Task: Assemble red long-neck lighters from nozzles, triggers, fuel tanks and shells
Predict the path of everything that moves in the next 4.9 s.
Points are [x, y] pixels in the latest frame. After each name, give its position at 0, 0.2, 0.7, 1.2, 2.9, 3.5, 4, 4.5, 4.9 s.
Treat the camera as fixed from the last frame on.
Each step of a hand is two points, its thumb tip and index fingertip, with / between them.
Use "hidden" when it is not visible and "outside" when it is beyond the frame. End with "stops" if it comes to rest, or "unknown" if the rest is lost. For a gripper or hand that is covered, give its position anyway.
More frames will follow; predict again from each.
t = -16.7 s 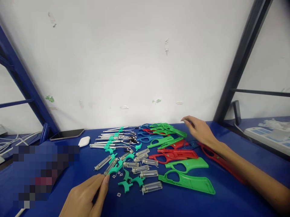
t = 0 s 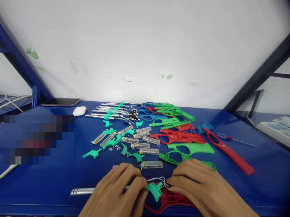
red lighter shell half: [173, 198] [172, 199] [172, 198] [172, 202] [172, 202] [173, 205] [173, 204] [173, 190] [172, 187]
metal nozzle with white wires: [91, 191] [91, 190] [92, 190] [92, 190] [92, 197] stops
teal plastic trigger: [155, 190] [153, 187] [154, 185] [155, 189] [159, 196] [162, 199] [162, 198] [163, 197] [161, 195]
left hand: [138, 186]/[144, 188] [138, 183]/[144, 187] [140, 183]/[146, 184] [139, 185]/[147, 186] [151, 189]/[152, 187] [151, 193]/[152, 192] [151, 192]/[152, 192] [151, 190]/[153, 190] [140, 189]/[153, 189]
right hand: [178, 194]/[168, 191] [176, 193]/[166, 188] [177, 186]/[170, 189] [179, 182]/[173, 183] [184, 187]/[181, 192] [183, 193]/[179, 198] unknown

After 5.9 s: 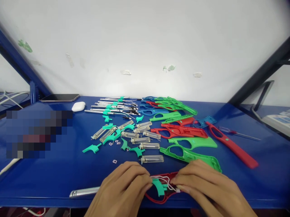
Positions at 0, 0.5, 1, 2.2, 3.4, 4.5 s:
metal nozzle with white wires: [93, 190] [93, 190] [93, 189] [93, 189] [95, 189] [97, 186]
left hand: [147, 180]/[153, 184] [145, 181]/[153, 182] [142, 182]/[152, 184] [144, 182]/[151, 182] [137, 180]/[153, 178] [140, 179]/[152, 180]
right hand: [184, 187]/[174, 187] [176, 177]/[174, 186] [173, 182]/[163, 186] [169, 167]/[164, 171] [184, 184]/[173, 187] [186, 185]/[175, 188]

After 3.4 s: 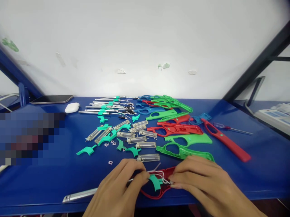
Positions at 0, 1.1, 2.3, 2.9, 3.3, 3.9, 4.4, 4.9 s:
metal nozzle with white wires: [89, 193] [91, 190] [91, 190] [91, 190] [91, 184] stops
right hand: [179, 182]/[169, 185] [181, 183]/[171, 186] [182, 190]/[170, 185] [183, 187]/[169, 184] [179, 189]/[166, 183] [171, 182]/[168, 188] stops

